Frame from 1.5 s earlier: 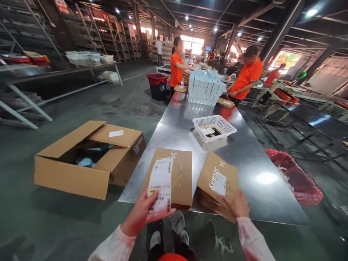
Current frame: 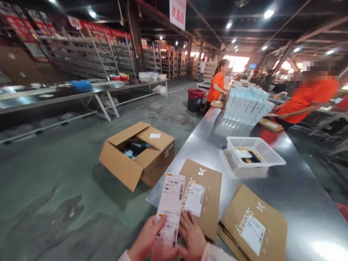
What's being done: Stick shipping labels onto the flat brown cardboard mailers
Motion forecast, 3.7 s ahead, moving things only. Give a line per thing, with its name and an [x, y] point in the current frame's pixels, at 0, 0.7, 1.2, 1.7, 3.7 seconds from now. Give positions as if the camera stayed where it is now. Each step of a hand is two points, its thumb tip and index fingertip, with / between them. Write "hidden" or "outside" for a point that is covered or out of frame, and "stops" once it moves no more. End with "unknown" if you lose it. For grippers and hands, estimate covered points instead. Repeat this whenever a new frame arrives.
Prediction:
strip of white shipping labels: [169, 214] [197, 201] [197, 243] [189, 235] [198, 208]
flat brown cardboard mailer: [198, 197] [230, 220] [256, 240] [256, 240] hidden
flat brown cardboard mailer: hidden [193, 193] [193, 193] [193, 193] [254, 224]
white shipping label: [195, 199] [230, 224] [256, 243] [256, 243] hidden
left hand: [167, 216]/[171, 221] [197, 206]/[201, 206] [197, 235]/[196, 233] [188, 225]/[185, 231] [203, 216]/[201, 213]

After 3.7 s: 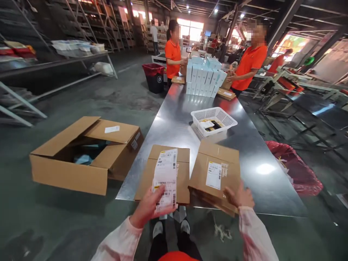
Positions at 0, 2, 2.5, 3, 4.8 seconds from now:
strip of white shipping labels: [165, 181] hidden [163, 174] [165, 205] [166, 178]
flat brown cardboard mailer: [165, 174] [165, 174] [206, 171] [215, 183] hidden
flat brown cardboard mailer: hidden hidden [149, 178] [149, 178] [207, 171]
white shipping label: hidden [162, 178] [202, 176] [211, 184] hidden
right hand: [222, 183]/[228, 177] [174, 167]/[175, 159] [222, 175]/[225, 171] [159, 215]/[160, 203] [221, 180]/[226, 178]

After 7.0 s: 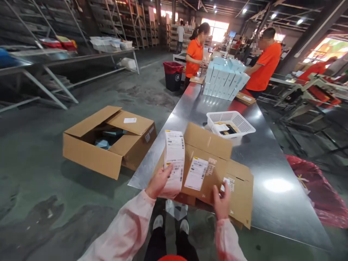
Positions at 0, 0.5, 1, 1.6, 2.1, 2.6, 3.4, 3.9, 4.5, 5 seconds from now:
strip of white shipping labels: [173, 163] [186, 195] [172, 200] [151, 218] [161, 170] [174, 179] [169, 198] [149, 206] [162, 167] [189, 195]
flat brown cardboard mailer: [203, 165] [228, 184] [228, 184] [228, 184] [228, 184] hidden hidden hidden hidden hidden
flat brown cardboard mailer: hidden [175, 168] [175, 168] [175, 168] [178, 171] [199, 177] [237, 189] [237, 189] [237, 189] hidden
flat brown cardboard mailer: hidden hidden hidden hidden hidden [175, 170] [175, 170] [175, 170] [189, 169] [236, 192]
white shipping label: [196, 173] [225, 187] [225, 187] [225, 187] [225, 187] hidden hidden hidden hidden hidden
white shipping label: hidden hidden hidden [170, 178] [171, 175] [195, 181] [234, 191] [234, 191] [234, 191] hidden
white shipping label: hidden hidden hidden hidden hidden hidden hidden [175, 173] [182, 174] [231, 193]
left hand: [174, 163]/[177, 165] [180, 203]/[181, 192] [173, 191]/[168, 198] [147, 233]/[155, 229] [162, 166]/[162, 165] [173, 186]/[176, 184] [172, 194]/[171, 194] [145, 219]/[151, 219] [165, 164]/[167, 167] [183, 206]/[185, 198]
right hand: [217, 186]/[223, 181] [182, 203]/[179, 198] [173, 188]/[172, 188] [164, 176]/[167, 163] [189, 180]/[196, 175] unknown

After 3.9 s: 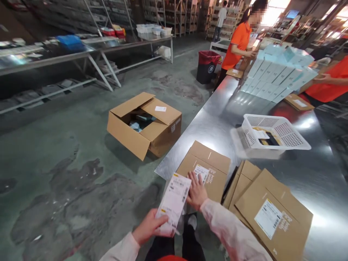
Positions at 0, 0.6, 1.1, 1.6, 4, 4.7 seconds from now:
strip of white shipping labels: [173, 204] [192, 169] [220, 212] [203, 214] [193, 196] [176, 190]
flat brown cardboard mailer: [202, 173] [218, 178] [284, 230] [284, 230] hidden hidden
white shipping label: [200, 176] [209, 180] [271, 226] [271, 226] hidden hidden
left hand: [169, 217]/[172, 218] [196, 167]/[196, 169] [216, 226]/[215, 213] [201, 209]/[194, 214] [185, 207]/[189, 198] [178, 180]/[170, 186]
right hand: [183, 196]/[186, 178] [235, 198]/[237, 191] [227, 225]/[219, 212] [205, 209]/[202, 207] [205, 208]/[202, 196] [180, 180]/[181, 183]

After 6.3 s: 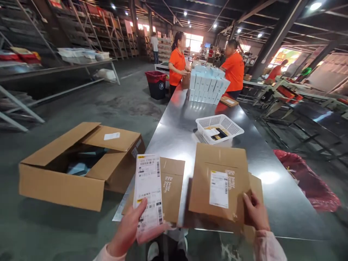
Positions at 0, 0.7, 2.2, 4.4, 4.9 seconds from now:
strip of white shipping labels: [149, 196] [140, 229] [134, 191] hidden [136, 198]
flat brown cardboard mailer: [220, 185] [227, 189] [227, 189] hidden hidden
flat brown cardboard mailer: [165, 188] [165, 188] [163, 185] hidden [184, 105]
white shipping label: hidden hidden [153, 189] hidden [180, 102]
left hand: [150, 196]/[152, 195] [137, 221]/[141, 223] [135, 183]/[138, 183] unknown
right hand: [236, 192]/[239, 189] [142, 216]/[140, 219] [174, 196]/[183, 190] unknown

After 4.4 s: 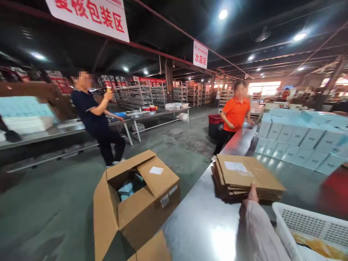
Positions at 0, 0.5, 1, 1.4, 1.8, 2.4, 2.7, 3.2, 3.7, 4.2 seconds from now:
flat brown cardboard mailer: [152, 250] [152, 250] outside outside outside outside outside outside hidden hidden

